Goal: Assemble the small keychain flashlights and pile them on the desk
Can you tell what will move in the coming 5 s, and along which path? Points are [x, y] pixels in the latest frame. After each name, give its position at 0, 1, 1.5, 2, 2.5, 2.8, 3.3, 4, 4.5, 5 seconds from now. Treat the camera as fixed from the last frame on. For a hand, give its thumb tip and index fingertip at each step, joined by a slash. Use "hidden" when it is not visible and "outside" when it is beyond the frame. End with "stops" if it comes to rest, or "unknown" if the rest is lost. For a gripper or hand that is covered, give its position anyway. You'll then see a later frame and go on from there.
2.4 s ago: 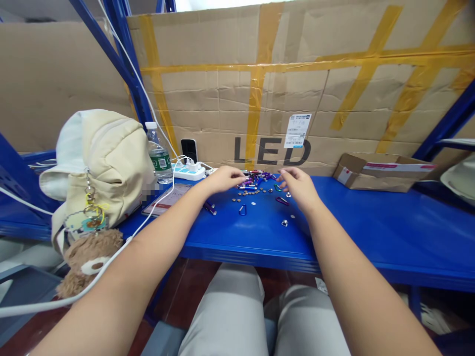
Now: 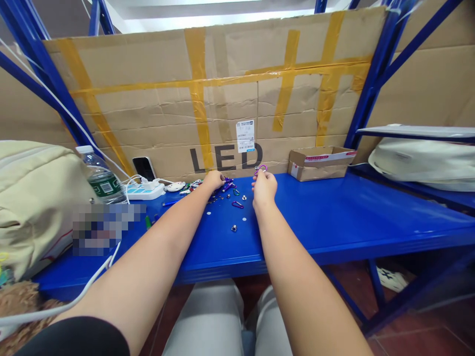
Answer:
purple keychain flashlight: [260, 169] [235, 180] hidden hidden hidden hidden hidden hidden hidden hidden
blue flashlight barrel: hidden [179, 192] [184, 203] [183, 204] [191, 195] [193, 195] [189, 191] [193, 194] [185, 189] [190, 193]
left hand: [224, 183]/[225, 182] [184, 191]/[193, 176] [184, 208]/[196, 201] [183, 209]/[187, 207] [193, 202]/[195, 198] [194, 202]/[198, 198] [190, 196]/[193, 192] [191, 201]/[196, 196] [187, 193]/[189, 189] [188, 199]/[192, 195]
right hand: [260, 170]/[256, 172] [235, 178]/[235, 185] [218, 203]/[219, 207] [226, 200]/[224, 200] [217, 198]/[218, 200] [197, 195]/[199, 194] [198, 206]/[200, 203] [197, 193]/[199, 192] [189, 211]/[191, 208] [197, 192]/[199, 192]

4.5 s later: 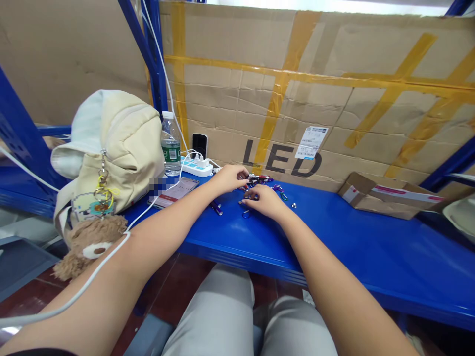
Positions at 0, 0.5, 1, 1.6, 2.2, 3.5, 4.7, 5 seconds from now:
blue flashlight barrel: [246, 178] [250, 183] [253, 184] [251, 183] [256, 196] [258, 190] [263, 191] [257, 192]
end cap with pink carabiner: hidden hidden hidden [273, 204] [263, 196] [265, 192] [268, 201] [265, 202]
left hand: [247, 182]/[249, 179] [248, 189]/[251, 186] [252, 191]/[254, 188] [251, 188]/[253, 187] [255, 197]/[257, 196] [260, 191]/[262, 190] [261, 194]/[265, 193] [260, 186]/[250, 196]
right hand: [244, 200]/[244, 198] [258, 185]/[258, 185] [260, 188]/[255, 184] [271, 206]/[268, 203] [265, 196]/[264, 196] [261, 194]/[260, 189] [267, 196]/[268, 200] [263, 196]/[265, 203]

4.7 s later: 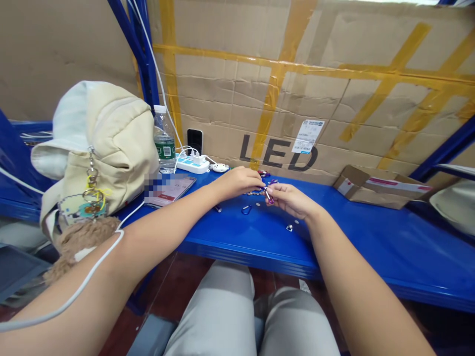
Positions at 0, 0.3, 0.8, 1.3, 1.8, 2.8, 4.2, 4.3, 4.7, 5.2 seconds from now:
blue flashlight barrel: [263, 186] [257, 187] [250, 171] hidden hidden hidden hidden hidden hidden hidden
end cap with pink carabiner: [269, 196] [265, 197] [261, 176] hidden hidden hidden hidden hidden hidden hidden
blue flashlight barrel: hidden hidden hidden [212, 196] [223, 194] [251, 190] stops
left hand: [261, 189]/[264, 189] [259, 181]/[250, 192] [247, 166]/[245, 176] [231, 177]/[233, 174] [217, 197]/[223, 192] [253, 197]/[254, 193] [251, 195]/[252, 190] stops
right hand: [268, 191]/[268, 196] [263, 191]/[265, 199] [269, 178]/[265, 185] [267, 186]/[264, 187] [260, 196]/[255, 195] [256, 190]/[254, 189] [255, 188]/[254, 187] [255, 189]/[253, 187] [256, 195]/[251, 192] [254, 197]/[253, 197]

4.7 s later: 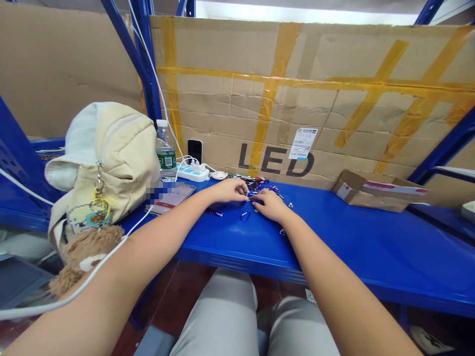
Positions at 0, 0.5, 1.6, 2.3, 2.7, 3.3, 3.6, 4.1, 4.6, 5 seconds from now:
end cap with dark carabiner: hidden hidden hidden hidden [275, 198] [277, 199] [271, 199] [269, 193] [257, 197] [259, 194]
right hand: [254, 201]/[249, 199] [252, 203]/[251, 203] [255, 195]/[257, 196] [254, 197]/[251, 195] [272, 197]/[271, 197] [277, 200]/[279, 199] [272, 199]/[270, 200] [270, 190]/[268, 186] [255, 197]/[256, 195] [257, 191]/[258, 193]

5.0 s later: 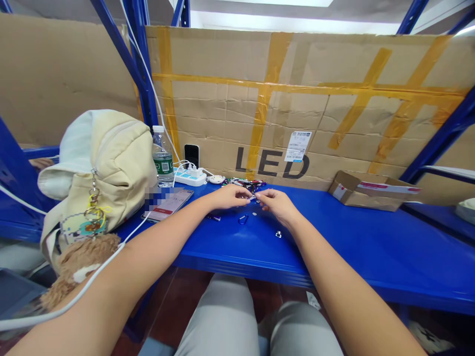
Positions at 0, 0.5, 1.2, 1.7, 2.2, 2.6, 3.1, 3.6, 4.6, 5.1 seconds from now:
blue flashlight barrel: [252, 198] [253, 192] [248, 191] [255, 189] [255, 192] [256, 193] [255, 197] [255, 196] [261, 198] [263, 198]
left hand: [249, 203]/[253, 200] [255, 192]/[255, 194] [248, 196]/[248, 196] [254, 191]/[258, 190] [253, 193]/[256, 192] [253, 195]/[256, 194] [254, 198]/[256, 198] [256, 196]/[259, 194] [263, 205]/[264, 204] [267, 205]/[267, 204]
right hand: [254, 194]/[255, 196] [254, 188]/[252, 189] [254, 195]/[249, 196] [259, 190]/[258, 196] [261, 194]/[258, 194] [258, 196]/[260, 199] [257, 197]/[260, 203] [258, 190]/[261, 203] [264, 193]/[268, 202] [265, 190]/[267, 203]

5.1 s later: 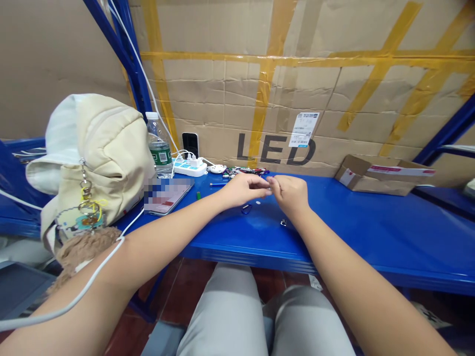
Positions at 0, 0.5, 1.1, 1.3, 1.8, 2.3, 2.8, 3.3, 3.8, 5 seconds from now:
blue flashlight barrel: [267, 186] [265, 181] [256, 187] [259, 187] [262, 183] [254, 181] [251, 186] [252, 188] [254, 185] [255, 184]
left hand: [272, 193]/[272, 192] [268, 186]/[270, 184] [260, 192]/[260, 194] [263, 191]/[264, 193] [267, 185]/[270, 182] [255, 184]/[256, 183] [253, 190]/[251, 192] [252, 193]/[255, 190] [254, 191]/[256, 190] [255, 187]/[258, 185]
right hand: [270, 177]/[272, 191] [274, 171]/[269, 186] [258, 188]/[264, 191] [260, 187]/[267, 193] [269, 174]/[265, 187] [262, 187]/[261, 187] [261, 194]/[258, 191] [260, 197]/[259, 196] [259, 194]/[262, 196] [257, 188]/[258, 193]

